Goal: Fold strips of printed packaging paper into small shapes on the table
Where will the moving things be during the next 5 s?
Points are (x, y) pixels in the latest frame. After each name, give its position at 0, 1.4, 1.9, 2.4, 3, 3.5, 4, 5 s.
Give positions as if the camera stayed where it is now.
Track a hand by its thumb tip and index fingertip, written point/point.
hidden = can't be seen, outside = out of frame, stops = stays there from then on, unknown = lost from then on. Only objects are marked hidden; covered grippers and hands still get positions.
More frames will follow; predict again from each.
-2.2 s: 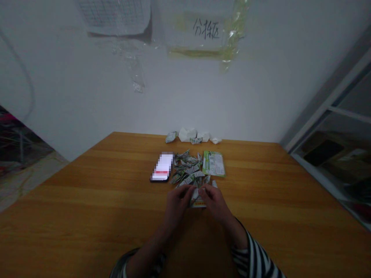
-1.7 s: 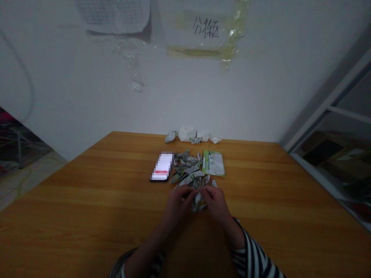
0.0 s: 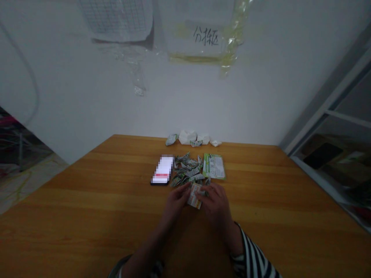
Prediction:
folded printed paper piece: (195, 196) (197, 193) (199, 193) (197, 193) (200, 192) (201, 190) (204, 191) (199, 191)
left hand: (193, 189)/(193, 183) (195, 190)/(196, 183) (197, 192)/(201, 188) (196, 189)/(198, 186) (196, 190)/(200, 188) (193, 187)/(197, 183) (197, 190)/(199, 187) (198, 193)/(199, 190)
right hand: (201, 196)/(194, 194) (200, 191)/(202, 199) (201, 190)/(201, 197) (200, 189)/(201, 196) (200, 189)/(202, 189) (201, 190)/(202, 180) (198, 193)/(201, 179) (203, 191)/(202, 192)

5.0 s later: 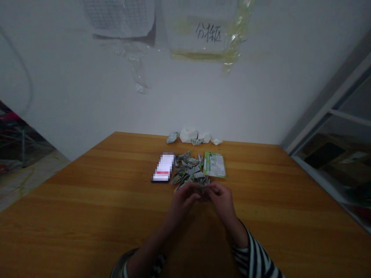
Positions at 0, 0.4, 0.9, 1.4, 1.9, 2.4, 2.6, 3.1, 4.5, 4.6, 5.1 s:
folded printed paper piece: (200, 189) (199, 190) (197, 189) (198, 190) (199, 196) (200, 195) (199, 197) (202, 195) (198, 192) (200, 193) (203, 193)
left hand: (199, 190)/(200, 188) (197, 191)/(194, 193) (200, 189)/(191, 189) (197, 189)/(197, 191) (196, 189)/(197, 189) (193, 186)/(198, 189) (198, 190)/(198, 191) (202, 194)/(204, 193) (202, 199)/(205, 186) (200, 195)/(203, 191) (201, 192)/(203, 190)
right hand: (204, 189)/(203, 190) (202, 192)/(203, 191) (202, 188)/(204, 191) (202, 190)/(202, 190) (200, 191)/(202, 193) (206, 196)/(202, 194) (203, 197)/(198, 196) (203, 188)/(204, 184) (202, 193)/(198, 178) (202, 195)/(200, 176) (207, 189)/(204, 178)

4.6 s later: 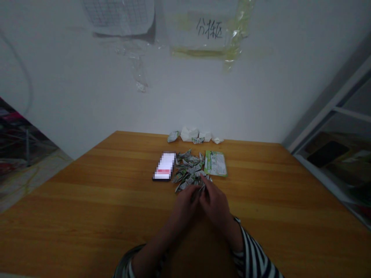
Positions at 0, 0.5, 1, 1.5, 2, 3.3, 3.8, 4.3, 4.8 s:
left hand: (200, 193)/(204, 190) (201, 191)/(203, 188) (200, 189)/(202, 180) (199, 188)/(198, 176) (200, 191)/(202, 180) stops
right hand: (203, 194)/(200, 175) (207, 187)/(205, 176) (203, 196)/(201, 179) (203, 192)/(201, 177) (205, 191)/(201, 179) (210, 183)/(206, 177) (201, 194)/(200, 187) stops

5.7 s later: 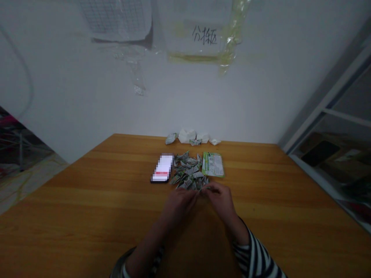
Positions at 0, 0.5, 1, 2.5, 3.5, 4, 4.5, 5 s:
folded printed paper piece: (201, 192) (202, 192) (201, 198) (196, 195) (195, 190) (193, 186) (193, 188) (196, 195)
left hand: (198, 196)/(199, 200) (199, 200)/(201, 207) unknown
right hand: (205, 189)/(202, 192) (206, 185)/(203, 191) (203, 186)/(203, 194) (191, 193)/(189, 201) (199, 188)/(194, 185) (199, 189)/(196, 181) (199, 189)/(195, 185) (200, 189)/(195, 186)

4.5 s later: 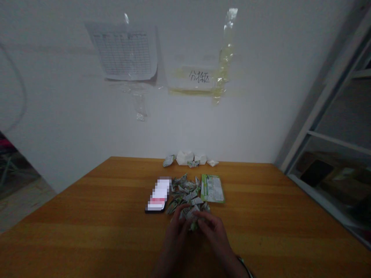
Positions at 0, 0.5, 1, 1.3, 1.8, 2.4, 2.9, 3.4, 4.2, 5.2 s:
folded printed paper piece: (192, 218) (196, 227) (195, 222) (198, 217) (198, 224) (197, 224) (196, 227) (190, 230) (195, 227) (192, 229)
left hand: (192, 218)/(191, 208) (197, 240)/(200, 233) (197, 233)/(195, 224) (199, 232)/(196, 212) (193, 217)/(191, 216) (196, 222)/(192, 211) (197, 222)/(196, 219) (187, 210)/(193, 214) (200, 221)/(200, 226) (195, 217)/(196, 231)
right hand: (199, 220)/(195, 215) (200, 220)/(194, 216) (195, 228)/(197, 216) (196, 224)/(200, 209) (206, 224)/(202, 222) (202, 222)/(196, 213) (200, 225)/(194, 221) (198, 220)/(195, 216) (202, 221)/(199, 224) (198, 226)/(193, 223)

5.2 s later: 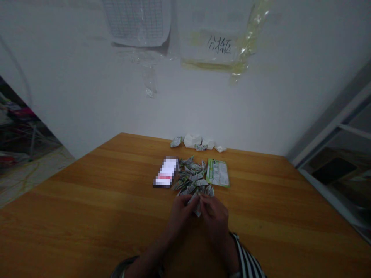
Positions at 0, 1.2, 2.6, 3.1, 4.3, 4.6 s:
folded printed paper piece: (197, 205) (199, 206) (203, 204) (203, 198) (203, 203) (198, 206)
right hand: (202, 204)/(198, 201) (203, 199)/(200, 197) (206, 202)/(206, 203) (208, 196)/(206, 198) (207, 196)/(211, 195) (204, 198)/(204, 195)

